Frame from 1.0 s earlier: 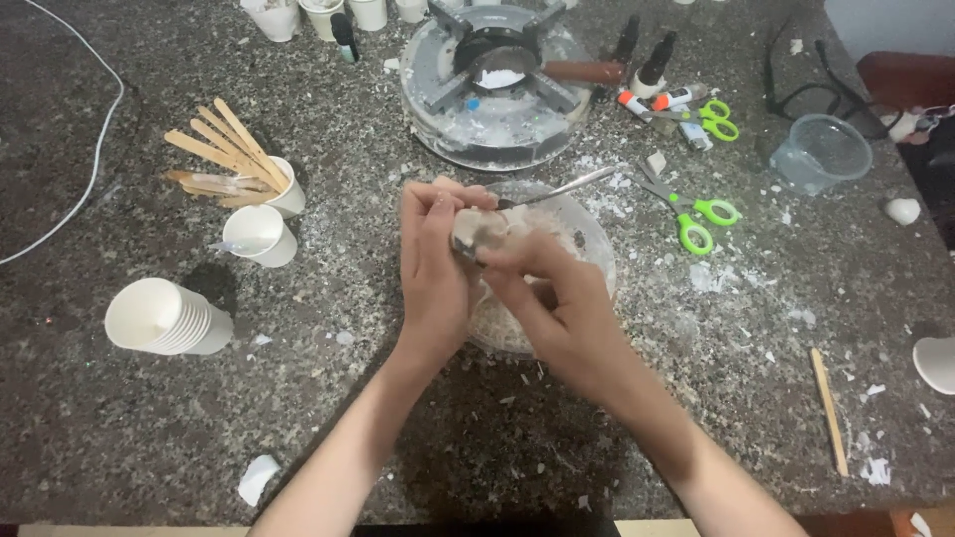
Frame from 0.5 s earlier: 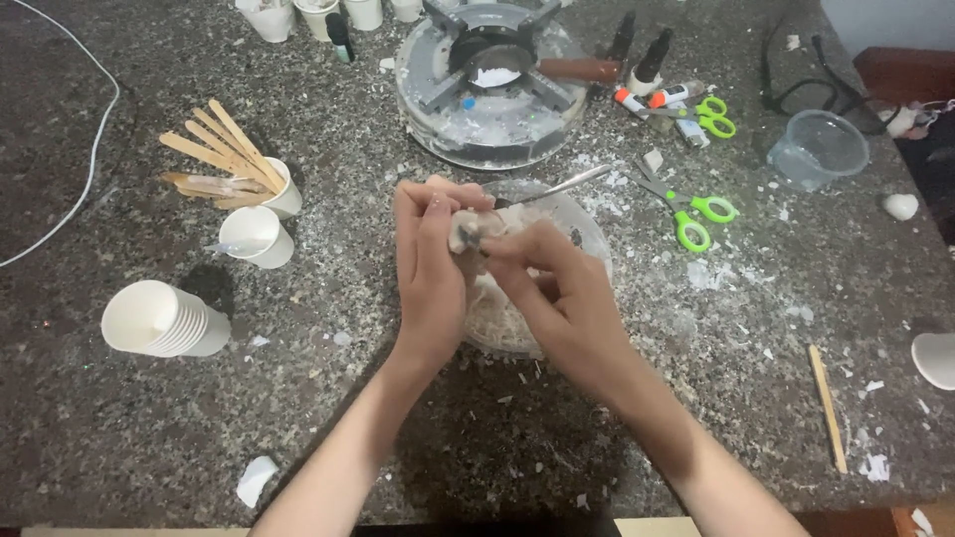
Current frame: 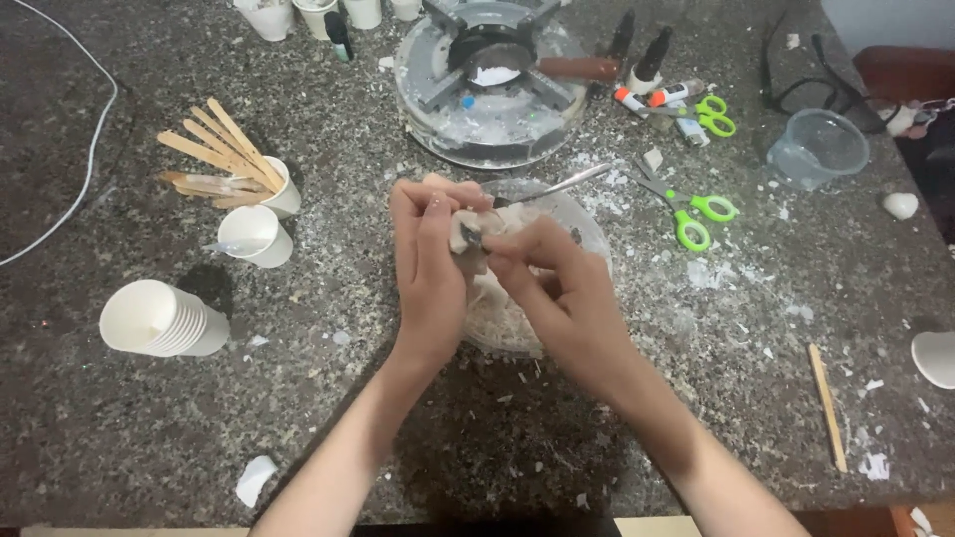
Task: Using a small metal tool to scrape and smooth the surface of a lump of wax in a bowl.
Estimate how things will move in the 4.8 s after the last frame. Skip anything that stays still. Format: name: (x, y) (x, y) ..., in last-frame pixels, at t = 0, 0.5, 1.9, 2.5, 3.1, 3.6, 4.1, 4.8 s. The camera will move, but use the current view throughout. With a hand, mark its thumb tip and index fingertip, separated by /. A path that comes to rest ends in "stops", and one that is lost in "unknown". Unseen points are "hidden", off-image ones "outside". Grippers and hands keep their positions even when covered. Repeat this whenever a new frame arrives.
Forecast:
small metal scraping tool: (475, 237) (476, 232) (495, 217) (473, 245) (478, 243) (476, 254) (483, 241) (484, 252)
left hand: (439, 194)/(456, 210) (440, 195)/(454, 213) (452, 191)/(474, 184) (421, 186)/(448, 201) (425, 195)/(450, 208) (424, 196)/(449, 211) (433, 204)/(450, 218) (432, 211)/(443, 216)
right hand: (496, 258)/(487, 259) (497, 252)/(486, 248) (509, 231)/(500, 224) (491, 262)/(483, 256) (497, 256)/(486, 253) (490, 266)/(481, 262) (496, 253)/(492, 258) (492, 261)/(499, 274)

